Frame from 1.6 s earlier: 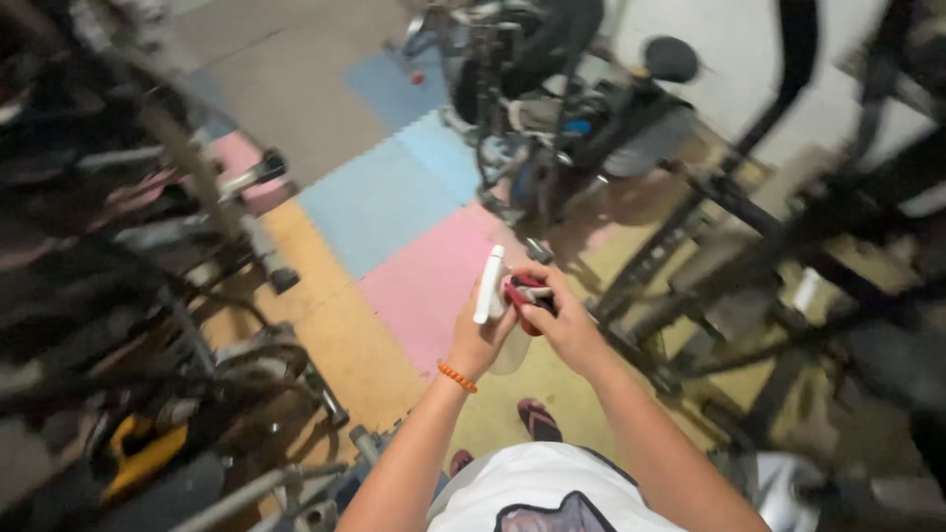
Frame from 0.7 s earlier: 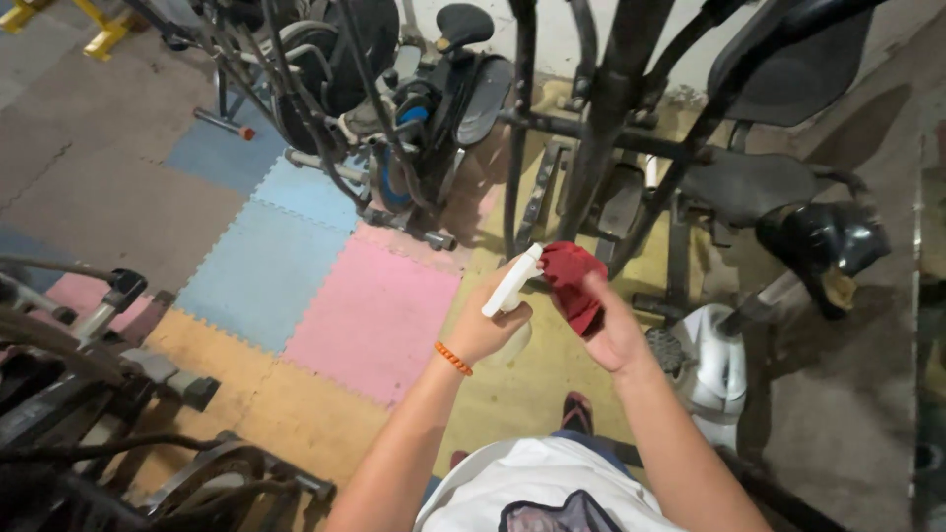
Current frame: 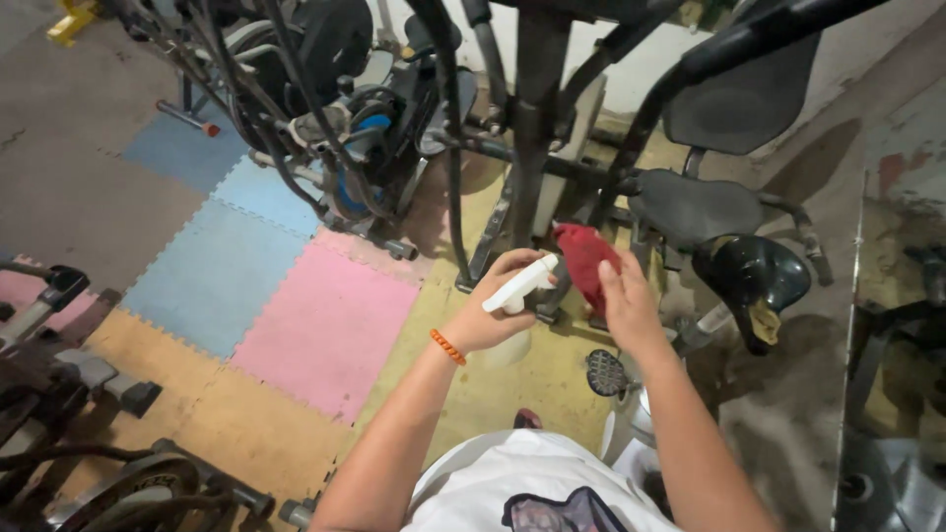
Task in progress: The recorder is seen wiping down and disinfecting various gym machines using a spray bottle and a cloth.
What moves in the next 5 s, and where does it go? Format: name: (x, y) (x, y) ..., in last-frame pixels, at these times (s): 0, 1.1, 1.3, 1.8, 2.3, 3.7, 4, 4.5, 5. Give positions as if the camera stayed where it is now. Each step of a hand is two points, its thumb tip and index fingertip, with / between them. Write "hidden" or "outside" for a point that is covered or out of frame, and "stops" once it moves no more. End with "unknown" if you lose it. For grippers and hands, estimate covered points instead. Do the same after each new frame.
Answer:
spray bottle with white trigger: (513, 307) (397, 127) (397, 85) (450, 61) (432, 72) (410, 112) (447, 131) (481, 132) (481, 174)
red and black cloth: (587, 263) outside outside outside outside outside outside outside outside
left hand: (534, 318)/(548, 273) (418, 130)/(442, 67) (421, 88)/(451, 11) (463, 67)/(498, 17) (458, 80)/(490, 28) (426, 104)/(437, 29) (464, 120)/(476, 40) (496, 111)/(504, 79) (498, 118)/(498, 79)
right hand: (599, 259)/(595, 250) (498, 45)/outside (467, 6)/outside (532, 23)/outside (497, 24)/outside outside outside (505, 7)/outside outside

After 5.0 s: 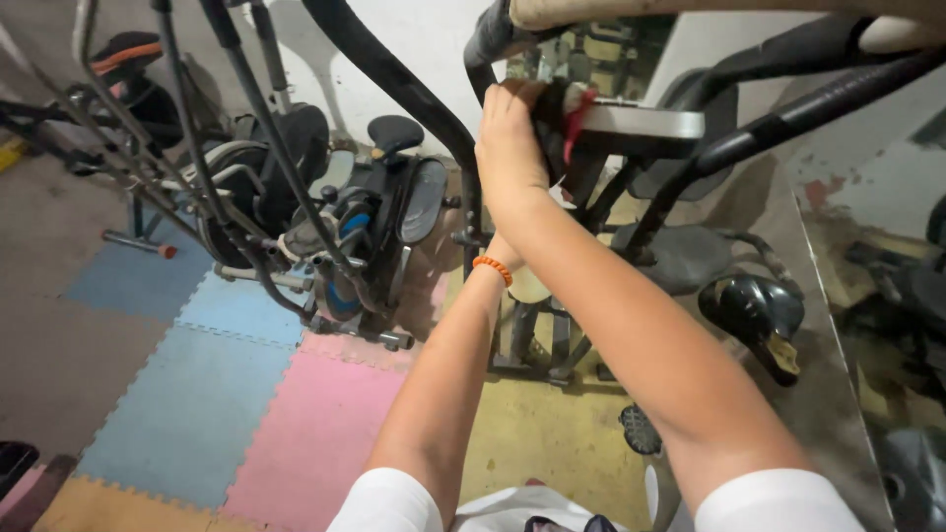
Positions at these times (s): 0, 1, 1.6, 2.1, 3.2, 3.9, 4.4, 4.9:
spray bottle with white trigger: (532, 273) (541, 246) (541, 241) (531, 254) (523, 243) stops
red and black cloth: (563, 121) (681, 142) (653, 143) (617, 217) (578, 176) (577, 189) (576, 184) (643, 211)
right hand: (500, 131)/(518, 99) (641, 148)/(677, 94) (626, 153)/(687, 113) (663, 218)/(652, 193) (578, 192)/(550, 165) (559, 229)/(547, 195) (562, 224)/(546, 195) (686, 213)/(678, 201)

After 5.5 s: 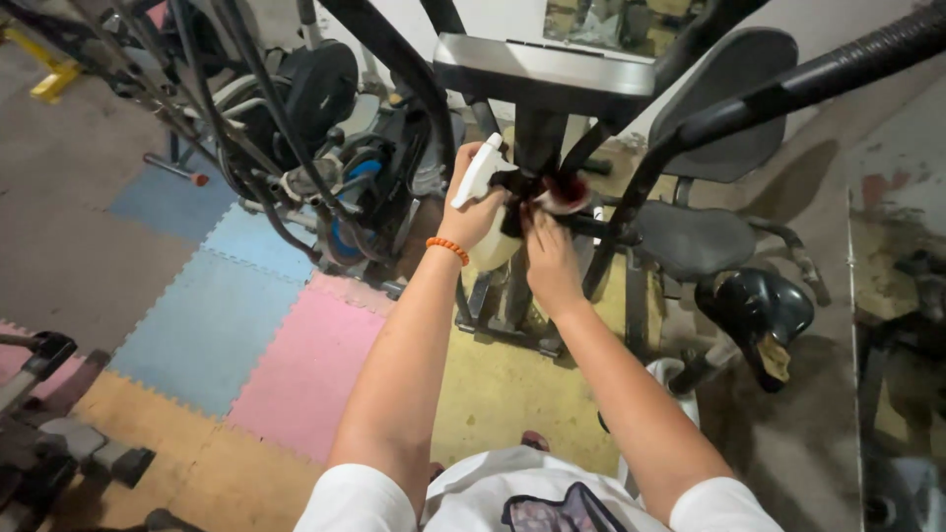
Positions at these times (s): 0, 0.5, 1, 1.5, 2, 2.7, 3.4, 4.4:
spray bottle with white trigger: (485, 207) (489, 209) (552, 234) (590, 214) (580, 211) (587, 209) (583, 209) (577, 227)
red and black cloth: (550, 199) (580, 159) (728, 76) (676, 84) (662, 96) (681, 113) (724, 2) outside
left hand: (503, 191)/(492, 148) (506, 191)/(494, 151) (563, 227)/(572, 188) (603, 223)/(613, 178) (598, 209)/(603, 156) (604, 203)/(605, 170) (600, 200)/(603, 168) (598, 216)/(609, 175)
right hand: (538, 235)/(533, 216) (562, 187)/(588, 145) (658, 130)/(685, 82) (647, 127)/(641, 101) (643, 141)/(640, 119) (719, 113)/(702, 114) (764, 12)/outside outside

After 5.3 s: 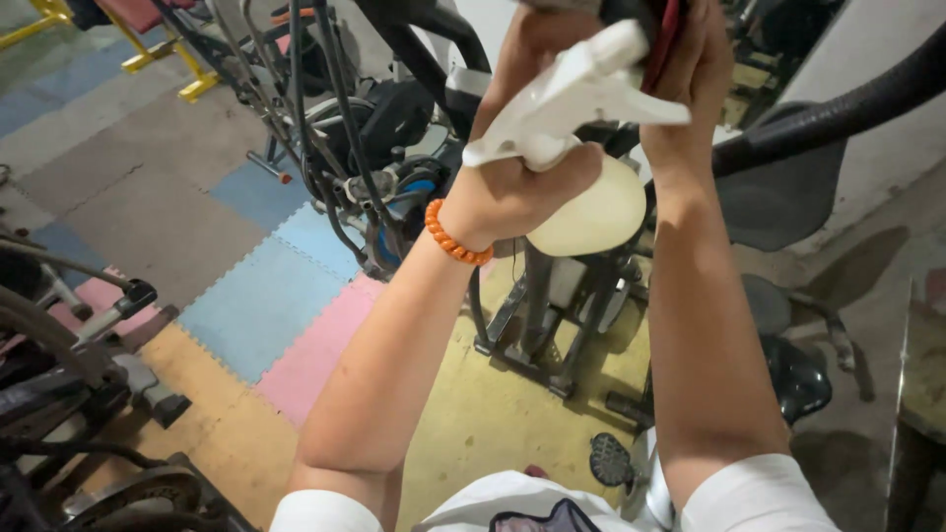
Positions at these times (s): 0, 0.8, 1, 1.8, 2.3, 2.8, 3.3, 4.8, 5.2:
spray bottle with white trigger: (579, 155) (651, 136) (645, 132) (572, 212) (474, 256) (434, 254) (483, 251) (634, 234) (648, 234)
red and black cloth: (661, 37) (685, 40) (693, 58) (583, 154) (540, 192) (529, 156) (542, 161) (711, 172) (713, 140)
left hand: (595, 155)/(597, 41) (656, 138)/(702, 66) (660, 139)/(690, 50) (608, 200)/(631, 165) (488, 257)/(496, 223) (446, 263)/(450, 230) (495, 262)/(505, 225) (650, 233)/(659, 166) (673, 232)/(668, 158)
right hand: (700, 22)/(651, 26) (698, 56)/(674, 34) (707, 84)/(702, 46) (590, 200)/(602, 173) (524, 233)/(521, 199) (518, 186)/(489, 159) (544, 199)/(513, 178) (747, 182)/(739, 169) (728, 163)/(742, 154)

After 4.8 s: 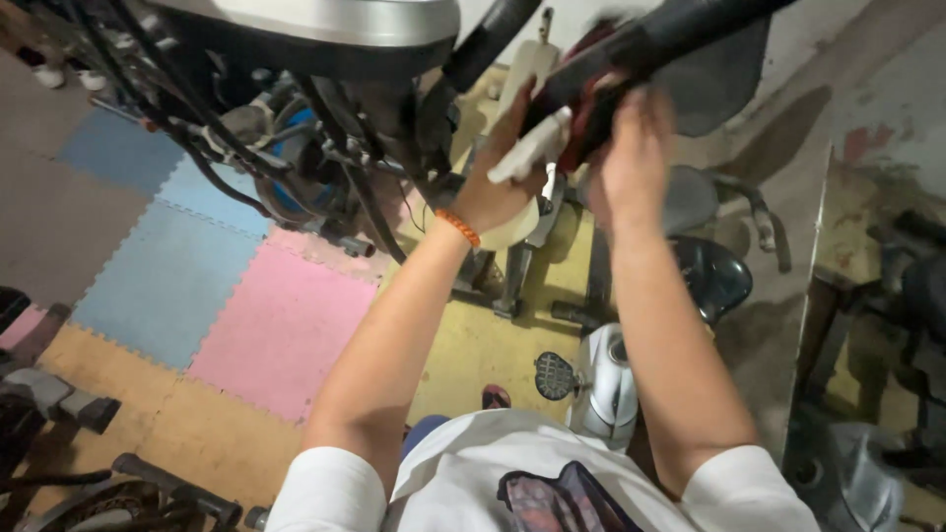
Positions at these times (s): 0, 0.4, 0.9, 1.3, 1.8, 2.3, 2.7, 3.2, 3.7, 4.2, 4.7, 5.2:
spray bottle with white trigger: (517, 180) (535, 177) (543, 171) (539, 170) (536, 174) (539, 174) (538, 175) (540, 172) (571, 139) (600, 127) stops
red and black cloth: (594, 92) (598, 40) (631, 22) (676, 85) outside outside (661, 40) (648, 54) outside outside outside outside
left hand: (537, 174)/(533, 88) (564, 169)/(545, 73) (561, 167)/(550, 72) (571, 164)/(553, 60) (568, 163)/(553, 80) (560, 164)/(555, 77) (568, 164)/(561, 94) (565, 167)/(545, 89) (591, 142)/(594, 17) (625, 129)/(649, 11) stops
right hand: (636, 103)/(627, 83) (615, 75)/(635, 55) (638, 45)/(675, 14) (640, 95)/(707, 72) (631, 66)/(624, 46) (590, 55)/(593, 58) (574, 57)/(571, 51) (569, 61)/(564, 60) outside outside outside outside

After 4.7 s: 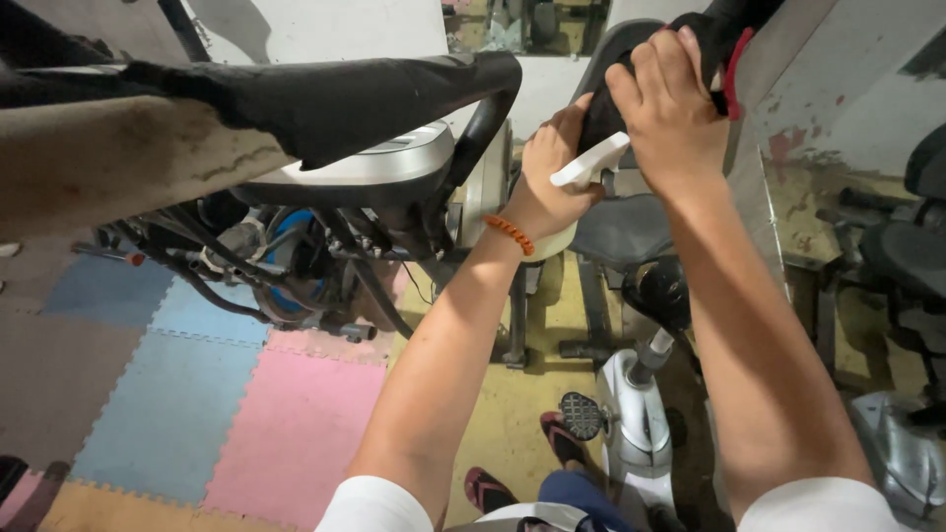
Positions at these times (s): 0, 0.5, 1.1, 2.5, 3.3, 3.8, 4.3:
spray bottle with white trigger: (572, 189) (572, 190) (578, 190) (600, 183) (597, 193) stops
red and black cloth: (712, 62) (706, 62) (690, 67) outside outside outside outside
right hand: (621, 76)/(620, 63) (622, 78)/(619, 67) (618, 102)/(609, 73) outside outside outside outside

